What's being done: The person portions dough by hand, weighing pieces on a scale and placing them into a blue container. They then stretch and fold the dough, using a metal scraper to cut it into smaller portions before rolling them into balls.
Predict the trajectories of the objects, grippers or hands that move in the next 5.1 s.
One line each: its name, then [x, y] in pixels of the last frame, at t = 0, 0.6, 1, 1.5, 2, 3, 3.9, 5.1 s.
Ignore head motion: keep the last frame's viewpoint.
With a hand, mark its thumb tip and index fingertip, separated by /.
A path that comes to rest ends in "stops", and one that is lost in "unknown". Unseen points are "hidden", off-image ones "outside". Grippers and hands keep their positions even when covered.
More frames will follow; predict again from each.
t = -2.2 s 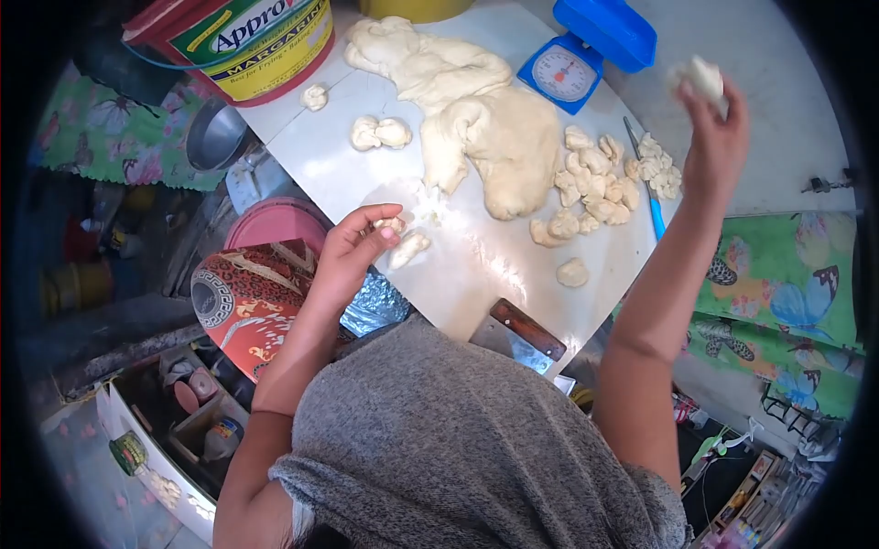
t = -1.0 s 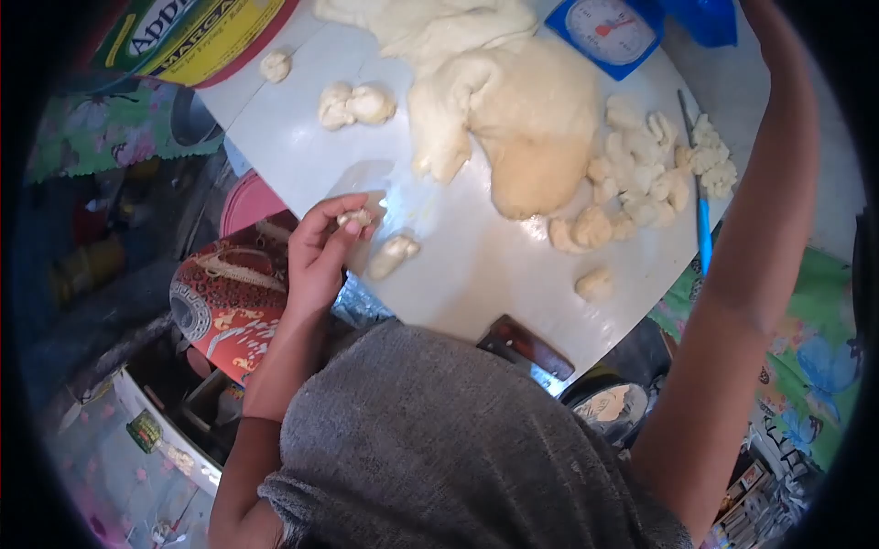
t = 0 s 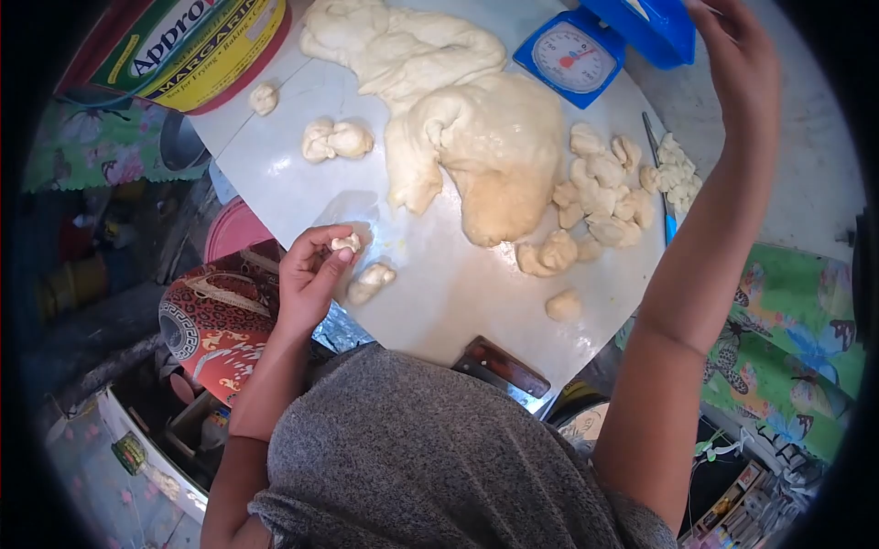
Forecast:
metal scraper with wooden handle: [501, 373] [501, 373] [501, 373] [489, 370] [491, 314] [491, 359] stops
small dough lump: [636, 8] outside [464, 287] [471, 285] [456, 292] [472, 282] stops
oblong dough piece: [369, 283] [369, 283] [369, 283] [369, 283] [369, 283] [369, 283] [626, 2] [630, 3]
tiny dough scrap: [345, 244] [347, 247] [332, 262] hidden hidden [325, 256] hidden hidden
left hand: [345, 252]/[346, 231] [351, 255]/[353, 234] [352, 259]/[352, 253] [451, 291]/[456, 275] [449, 305]/[442, 298] [333, 265]/[335, 245] [350, 261]/[355, 250] [372, 267]/[366, 240]
right hand: [714, 15]/[714, 2] outside [505, 282]/[501, 254] [500, 390]/[507, 368] [497, 328]/[526, 274] [388, 325]/[370, 294] outside [682, 1]/outside

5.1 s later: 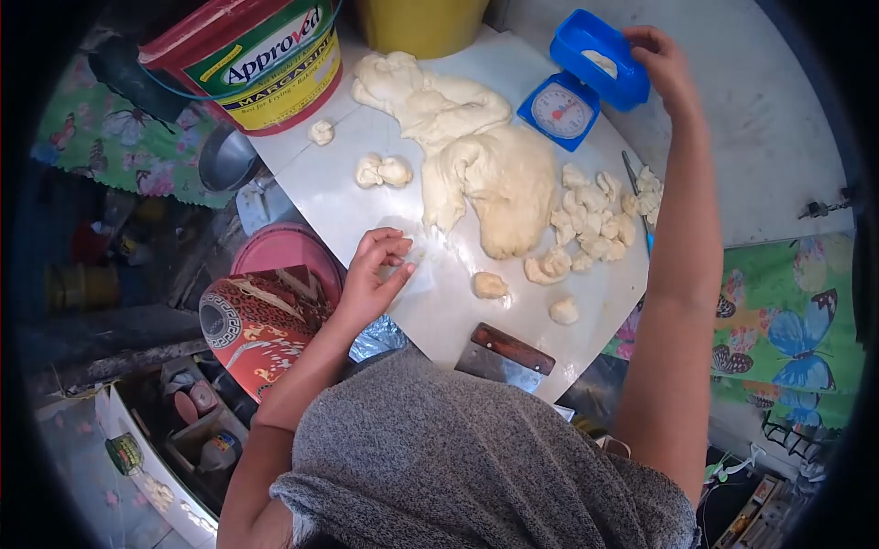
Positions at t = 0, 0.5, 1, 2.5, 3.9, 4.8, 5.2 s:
oblong dough piece: [600, 63] [600, 63] [600, 63] [571, 126] [411, 314] [427, 305] [382, 330]
left hand: [411, 269]/[409, 245] [412, 268]/[411, 243] [410, 267]/[410, 245] [411, 272]/[413, 259] [423, 284]/[438, 290] [423, 297]/[441, 275] [398, 324]/[408, 288]
right hand: [637, 54]/[627, 34] [661, 172]/[662, 166] [662, 79]/[666, 64] [593, 130]/[586, 93] [659, 222]/[667, 217] [572, 279]/[574, 264] [405, 323]/[402, 294]

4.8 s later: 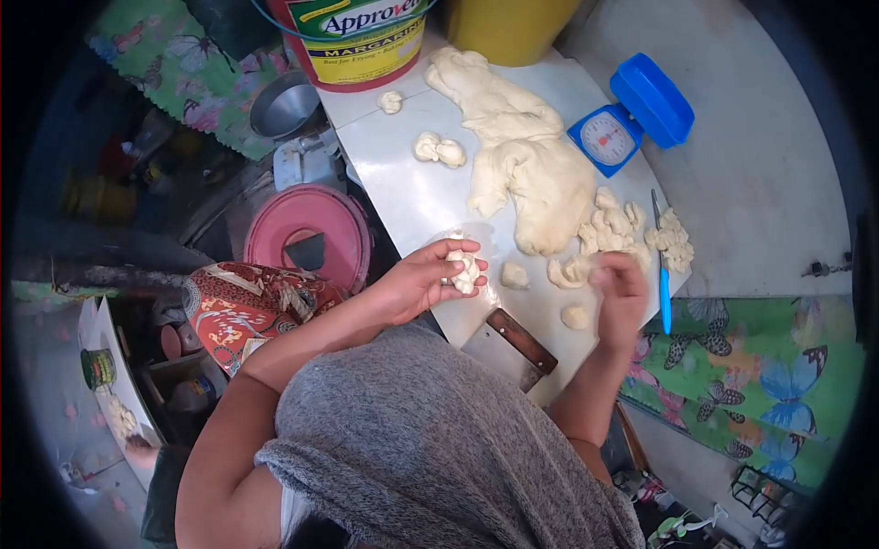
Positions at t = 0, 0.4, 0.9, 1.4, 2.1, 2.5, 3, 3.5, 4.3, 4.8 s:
small dough lump: [514, 276] [514, 276] [514, 276] [514, 276] [514, 276] [516, 279] [496, 273] [431, 149] [404, 153] [404, 153]
oblong dough piece: [463, 270] [428, 280] [394, 269] [435, 277] [516, 298] [670, 349] [603, 321] [620, 303] stops
left hand: [459, 265]/[477, 251] [432, 282]/[446, 254] [378, 279]/[404, 238] [428, 291]/[444, 261] [442, 340]/[463, 306] [493, 313]/[512, 290] [505, 282]/[505, 264] [444, 168]/[433, 140] [513, 185]/[512, 153] [521, 105]/[526, 83]
right hand: [596, 276]/[600, 263] [436, 285]/[441, 256] [404, 264]/[405, 258] [437, 287]/[449, 273] [518, 297]/[514, 285] [655, 339]/[684, 339] [604, 313]/[613, 309] [566, 282]/[583, 265] [585, 274]/[596, 257] [582, 299]/[590, 284]

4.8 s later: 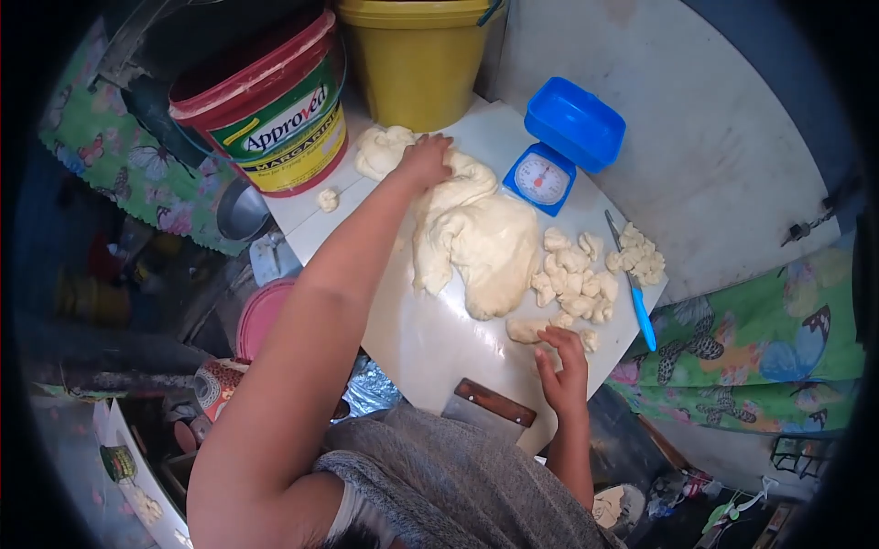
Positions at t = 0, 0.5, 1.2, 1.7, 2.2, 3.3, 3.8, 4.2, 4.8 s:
large pale dough mass: [439, 167] [443, 169] [440, 156] [495, 120] [501, 242] [412, 175] [303, 373] [332, 362] [350, 366]
left hand: [450, 169]/[451, 145] [458, 135]/[454, 124] [431, 176]/[435, 150] [443, 143]/[441, 116] [393, 180]/[397, 152] [375, 166]/[371, 36] [175, 430]/[96, 275] [239, 418]/[188, 372] [193, 384]/[172, 347]
right hand: [539, 352]/[544, 336] [556, 327]/[558, 314] [480, 119]/[473, 93] unknown

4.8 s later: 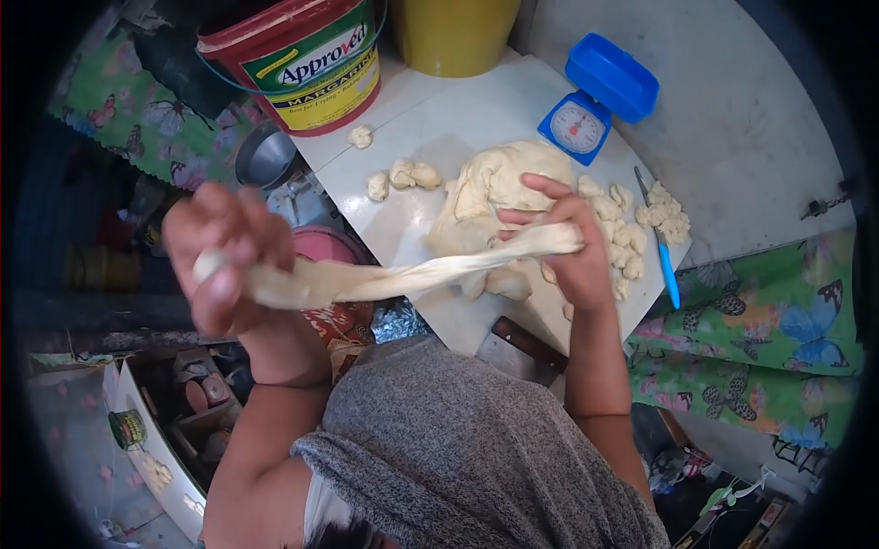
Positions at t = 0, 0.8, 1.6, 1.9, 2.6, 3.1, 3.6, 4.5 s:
large pale dough mass: [405, 277] [499, 271] [500, 278] [429, 221] [357, 156] [623, 210] [571, 349] [524, 318]
left hand: [226, 280]/[207, 232] [432, 276]/[433, 241] [466, 295]/[451, 263] [412, 188]/[378, 132] [41, 190]/[145, 16] [396, 213]/[404, 125] [478, 293]/[502, 282] [561, 289]/[573, 274]
right hand: [537, 251]/[545, 221] [579, 330]/[562, 304] [572, 310]/[560, 281] [557, 284]/[546, 259] [597, 114]/[573, 77] unknown

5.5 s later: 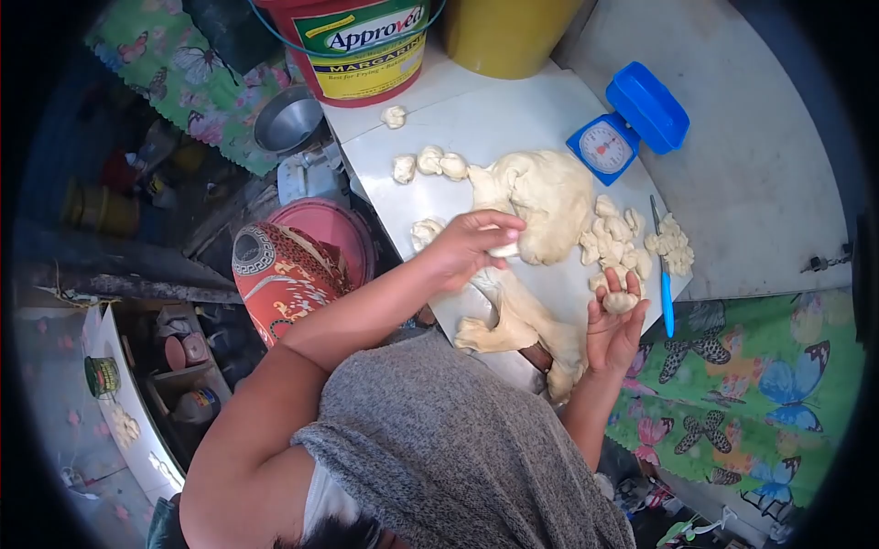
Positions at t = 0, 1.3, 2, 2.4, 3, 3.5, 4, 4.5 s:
metal scraper with wooden handle: [522, 364] [522, 364] [522, 364] [522, 364] [538, 315] [453, 278] [445, 220] [474, 289]
large pale dough mass: [519, 316] [503, 306] [573, 292] [528, 291] [491, 283] [557, 323] [554, 315] [564, 333]
round dough ball: [619, 302] [466, 143] stops
curved dough piece: [503, 247] [384, 132] stops
left hand: [518, 228]/[513, 233] [530, 322]/[542, 283] [456, 282]/[486, 254] [449, 284]/[473, 257] [445, 286]/[455, 261] [443, 288]/[448, 268] [436, 281]/[440, 261] [460, 297]/[466, 270]
right hand: [644, 296]/[630, 271] [485, 310]/[538, 246] [646, 347]/[665, 297] [542, 341]/[555, 315] [553, 327]/[573, 299] [472, 270]/[494, 219] [465, 213]/[472, 165] [485, 287]/[502, 234]

